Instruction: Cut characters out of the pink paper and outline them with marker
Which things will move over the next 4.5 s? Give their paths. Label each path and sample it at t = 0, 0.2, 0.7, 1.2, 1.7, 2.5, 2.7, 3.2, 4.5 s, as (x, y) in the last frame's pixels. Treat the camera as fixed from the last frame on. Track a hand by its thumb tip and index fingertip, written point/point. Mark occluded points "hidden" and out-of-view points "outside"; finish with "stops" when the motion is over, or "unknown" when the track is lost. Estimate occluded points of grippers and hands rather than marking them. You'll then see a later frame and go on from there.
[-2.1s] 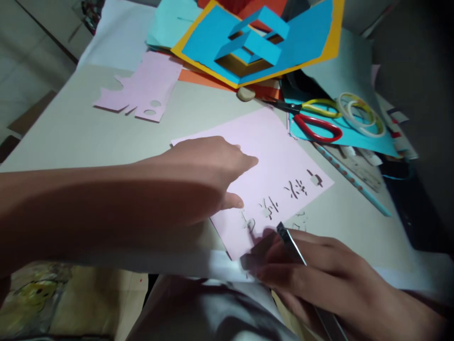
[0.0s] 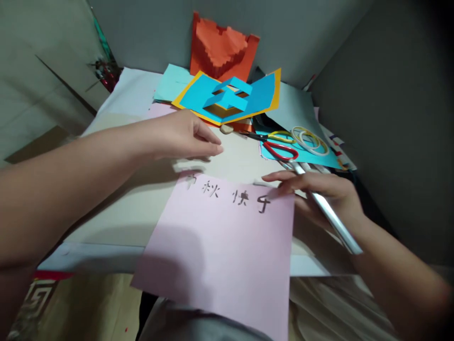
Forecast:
pink paper sheet with cut-out characters: (223, 248) (216, 230) (217, 226) (220, 223) (220, 216) stops
silver craft knife: (325, 207) (297, 187) (305, 169) (302, 166) (291, 174) (287, 172) stops
left hand: (223, 153)/(219, 148) (225, 173)/(230, 161) (229, 201)/(242, 184) (231, 197)/(242, 190) (235, 199)/(241, 182) (233, 189)/(242, 183) (234, 189)/(242, 182) (232, 189)/(246, 176) (230, 190)/(241, 177)
right hand: (282, 200)/(279, 201) (266, 180)/(259, 185) (275, 152)/(263, 152) (269, 156)/(253, 166) (249, 182)/(253, 183) (250, 181)/(252, 182) (250, 181)/(251, 182) (250, 182)/(251, 183) (251, 185)/(253, 182)

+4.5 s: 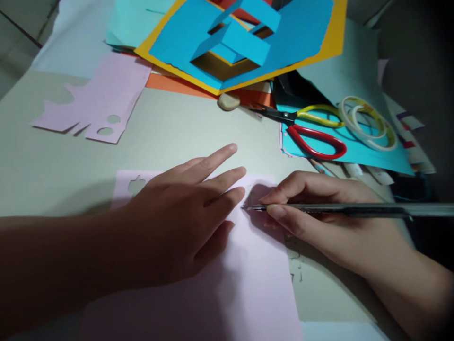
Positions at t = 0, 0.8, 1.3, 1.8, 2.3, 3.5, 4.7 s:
silver craft knife: (351, 209) (350, 210) (347, 211) (346, 213) (345, 225) (346, 226) (348, 213)
left hand: (224, 219)/(245, 194) (227, 215)/(248, 190) (229, 214)/(253, 189) (229, 216)/(255, 189) (228, 215)/(252, 192) (227, 215)/(251, 192) (226, 226)/(247, 210)
right hand: (261, 216)/(266, 211) (259, 207)/(263, 210) (258, 205)/(266, 213) (259, 208)/(263, 212) (262, 208)/(260, 215) (263, 210)/(264, 221) (271, 203)/(270, 209)

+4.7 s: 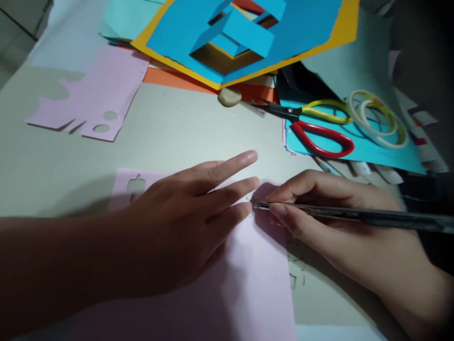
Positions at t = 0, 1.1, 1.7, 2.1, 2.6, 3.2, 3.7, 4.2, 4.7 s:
silver craft knife: (358, 216) (350, 245) (347, 247) (350, 249) (348, 250) (348, 254) (347, 253) (347, 252) (352, 250)
left hand: (227, 228)/(248, 210) (228, 223)/(253, 205) (224, 222)/(254, 203) (228, 226)/(259, 203) stops
right hand: (274, 203)/(273, 210) (270, 240)/(274, 243) (269, 231)/(273, 242) (270, 236)/(275, 246) (268, 233)/(272, 244) (273, 233)/(273, 244) (277, 231)/(279, 245) (276, 231)/(278, 247) (272, 234)/(272, 246)

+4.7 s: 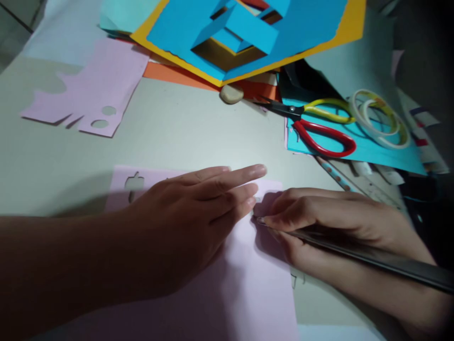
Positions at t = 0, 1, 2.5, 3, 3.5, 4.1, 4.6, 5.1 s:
pink paper sheet with cut-out characters: (199, 275) (198, 276) (189, 277) (190, 275) (191, 276) (190, 276) (187, 295) (189, 323)
silver craft knife: (355, 251) (364, 206) (399, 305) (402, 278) (404, 288) (402, 263) (350, 275) (372, 275)
left hand: (231, 225)/(261, 204) (230, 227)/(260, 204) (221, 228)/(254, 203) (220, 228)/(253, 202) (222, 229)/(248, 199) (222, 228)/(252, 204) (219, 243)/(258, 229) (234, 275)/(264, 269)
right hand: (272, 233)/(273, 245) (285, 204)/(290, 212) (271, 229)/(274, 240) (273, 220)/(280, 233) (269, 222)/(275, 237) (272, 212)/(282, 224) (292, 209)/(270, 196) (307, 215)/(285, 204)

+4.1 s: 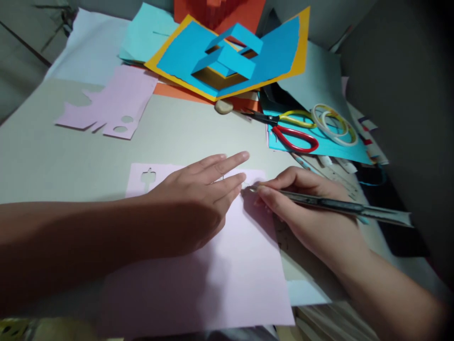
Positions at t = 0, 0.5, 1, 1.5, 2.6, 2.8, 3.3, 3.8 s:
pink paper sheet with cut-out characters: (199, 242) (197, 255) (201, 270) (201, 278) (266, 229) hidden (256, 186) (240, 147)
silver craft knife: (333, 205) (310, 222) (323, 220) (330, 228) outside outside outside (390, 231)
left hand: (222, 204)/(244, 187) (220, 217)/(249, 204) (233, 233)/(254, 230) (234, 240)/(266, 233) unknown
right hand: (258, 189)/(265, 195) (271, 185)/(256, 177) (281, 186)/(266, 180) (289, 191)/(267, 183) (409, 195)/(430, 127) (400, 194)/(362, 178) (383, 196)/(343, 199) (361, 184)/(331, 183)

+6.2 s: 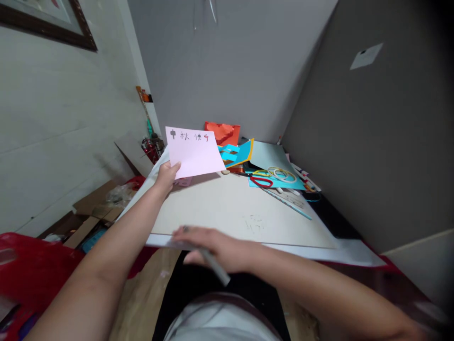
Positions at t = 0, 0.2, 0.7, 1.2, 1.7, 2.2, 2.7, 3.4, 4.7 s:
pink paper sheet with cut-out characters: (194, 153) (190, 149) (185, 147) (191, 148) (218, 169) (225, 187) (225, 192) (223, 193) (231, 223)
silver craft knife: (209, 259) (257, 201) (262, 198) (265, 195) (274, 192) (272, 193) (270, 193) (270, 196) (271, 221)
left hand: (180, 157)/(181, 157) (180, 157)/(179, 156) (175, 155)/(175, 153) (174, 153)/(175, 152) (191, 167)/(194, 167) (200, 187)/(203, 189) (196, 189)/(200, 192) (194, 192)/(197, 197) (181, 169)/(179, 169)
right hand: (187, 255)/(176, 236) (239, 190)/(232, 190) (247, 183)/(246, 185) (250, 182)/(248, 185) (254, 178)/(249, 172) (250, 184)/(247, 183) (250, 187)/(246, 185) (249, 188)/(245, 185) (265, 216)/(255, 197)

